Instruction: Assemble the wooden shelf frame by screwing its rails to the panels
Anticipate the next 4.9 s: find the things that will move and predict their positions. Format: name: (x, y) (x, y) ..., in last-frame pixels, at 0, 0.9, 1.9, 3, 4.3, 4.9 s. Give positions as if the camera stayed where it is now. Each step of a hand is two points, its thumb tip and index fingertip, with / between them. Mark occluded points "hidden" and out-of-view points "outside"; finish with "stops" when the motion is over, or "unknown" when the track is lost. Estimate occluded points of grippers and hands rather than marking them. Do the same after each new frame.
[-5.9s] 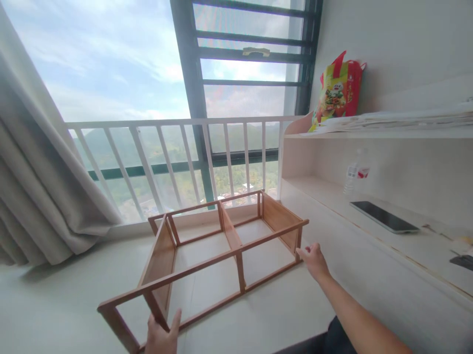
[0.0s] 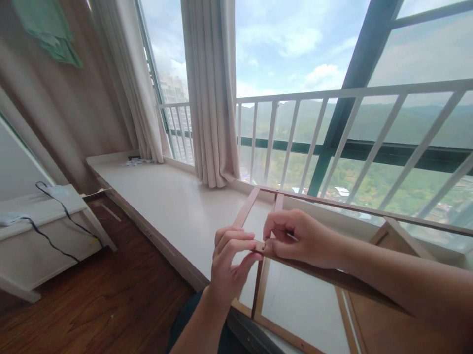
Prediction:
wooden shelf frame: (347, 285) (294, 230) stops
small metal screw: (263, 247) (279, 259) (279, 259) (285, 254) hidden hidden
left hand: (259, 256)/(255, 249) (264, 255)/(262, 244) (272, 247)/(269, 247) (270, 242)/(274, 243) stops
right hand: (265, 250)/(269, 248) (273, 229)/(264, 222) (303, 236)/(277, 228) (275, 230)/(276, 233) (293, 238)/(278, 230) (314, 239)/(275, 231)

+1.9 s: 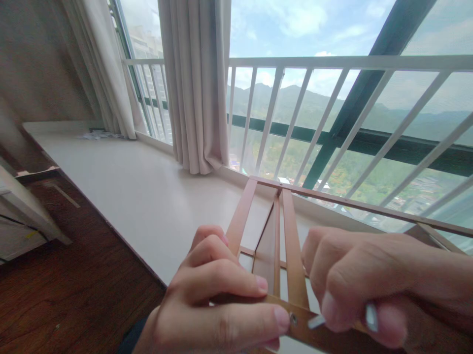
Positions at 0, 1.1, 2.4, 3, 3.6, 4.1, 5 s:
silver hex key: (347, 318) (322, 292) (328, 302) (343, 315) (330, 297) (331, 290) (349, 316)
small metal screw: (293, 318) (299, 310) hidden hidden (302, 306) (301, 305) hidden
left hand: (288, 333)/(281, 329) (279, 308)/(290, 316) (286, 308)/(290, 319) (282, 308)/(295, 316) (278, 305)/(293, 325) (278, 313)/(292, 329) (283, 309)/(296, 322)

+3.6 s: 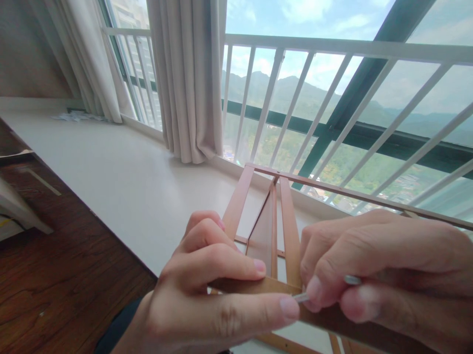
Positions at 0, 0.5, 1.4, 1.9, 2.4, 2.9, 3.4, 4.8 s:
wooden shelf frame: (333, 275) (331, 277) (333, 278) (333, 278) (334, 277) (334, 277) (334, 277) (312, 275)
silver hex key: (329, 287) (330, 279) hidden (346, 299) (336, 280) (330, 280) (345, 283) (318, 290)
left hand: (270, 295)/(285, 315) (269, 303)/(284, 319) (274, 298)/(288, 312) (279, 302)/(288, 308) (275, 297)/(285, 310) (270, 294)/(285, 314) (269, 296)/(290, 311) (267, 303)/(283, 312)

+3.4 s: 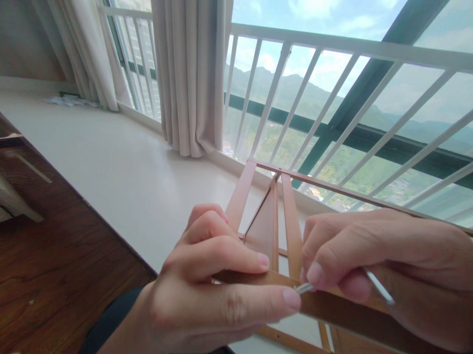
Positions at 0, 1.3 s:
wooden shelf frame: (336, 272) (317, 269)
silver hex key: (351, 278) (321, 285)

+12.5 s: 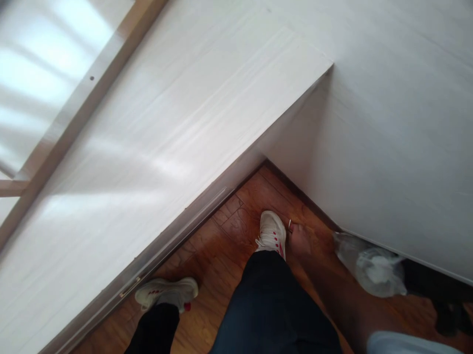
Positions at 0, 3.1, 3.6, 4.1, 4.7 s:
wooden shelf frame: (70, 113) (70, 113) (70, 113) (70, 113) (35, 22)

